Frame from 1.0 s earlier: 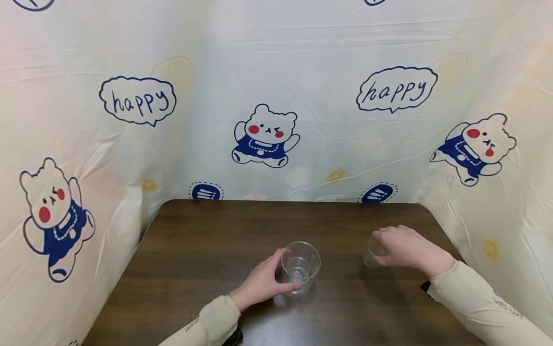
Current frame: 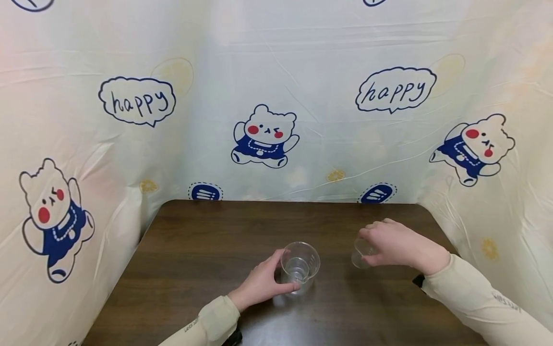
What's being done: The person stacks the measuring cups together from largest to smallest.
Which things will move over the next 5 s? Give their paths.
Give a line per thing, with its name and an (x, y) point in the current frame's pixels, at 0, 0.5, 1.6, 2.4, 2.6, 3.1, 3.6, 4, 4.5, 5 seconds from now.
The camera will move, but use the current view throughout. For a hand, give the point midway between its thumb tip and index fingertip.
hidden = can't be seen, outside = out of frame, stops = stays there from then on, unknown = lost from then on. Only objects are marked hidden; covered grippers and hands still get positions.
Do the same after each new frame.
small clear measuring cup: (362, 254) (354, 250) (329, 247) (310, 254) (307, 255) (301, 261) (299, 265) (298, 266) (297, 268) (296, 271)
right hand: (356, 254) (348, 250) (320, 247) (301, 254) (298, 256) (295, 259) (291, 261) (290, 265) (288, 267) (287, 268)

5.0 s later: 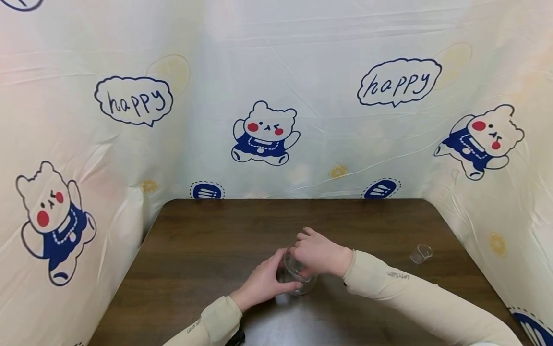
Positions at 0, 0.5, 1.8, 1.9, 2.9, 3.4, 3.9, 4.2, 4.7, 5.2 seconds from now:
right hand: (290, 267) (291, 269) (290, 268) (290, 268) (289, 269) (288, 263) (296, 260) (304, 257) (327, 251) (349, 252)

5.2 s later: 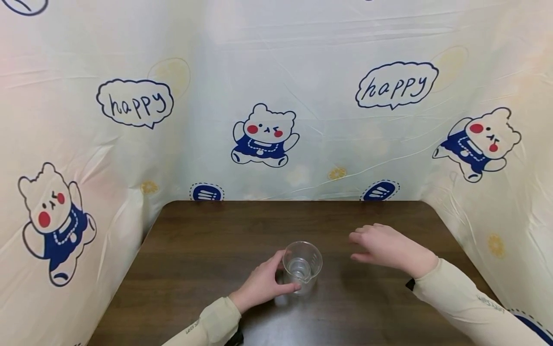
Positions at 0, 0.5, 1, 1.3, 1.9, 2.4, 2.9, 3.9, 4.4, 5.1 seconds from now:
right hand: (347, 253) (358, 251) (376, 249) (386, 251) (406, 249) (414, 251) (414, 252) (414, 254) stops

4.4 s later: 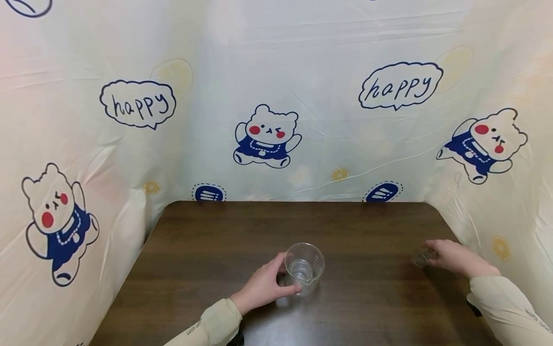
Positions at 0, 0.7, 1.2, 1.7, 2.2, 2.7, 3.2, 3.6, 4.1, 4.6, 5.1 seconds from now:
smallest clear measuring cup: (423, 257) (419, 257) (412, 256) (402, 256) (394, 255) (383, 255) (374, 253) (363, 253) (350, 248) (334, 246) (321, 245)
right hand: (420, 257) (417, 259) (409, 257) (397, 258) (387, 257) (376, 257) (368, 254) (359, 254) (344, 251) (329, 248) (315, 249)

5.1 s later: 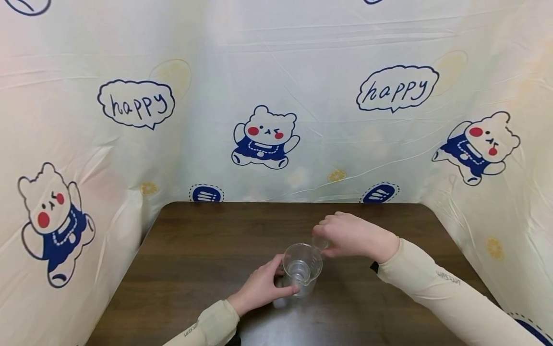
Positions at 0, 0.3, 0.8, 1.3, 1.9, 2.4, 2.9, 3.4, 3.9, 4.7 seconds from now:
smallest clear measuring cup: (320, 245) (312, 247) (305, 256) (302, 262) (300, 265) (299, 267) (298, 268) (298, 270) stops
right hand: (313, 249) (307, 250) (298, 257) (296, 261) (296, 265) (293, 268) stops

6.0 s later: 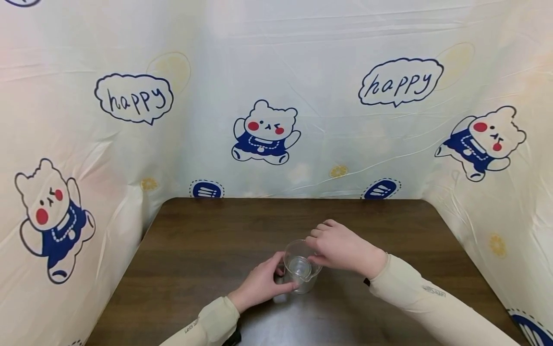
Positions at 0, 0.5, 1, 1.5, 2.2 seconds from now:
right hand: (303, 256) (319, 253) (335, 251) (343, 248) (344, 244)

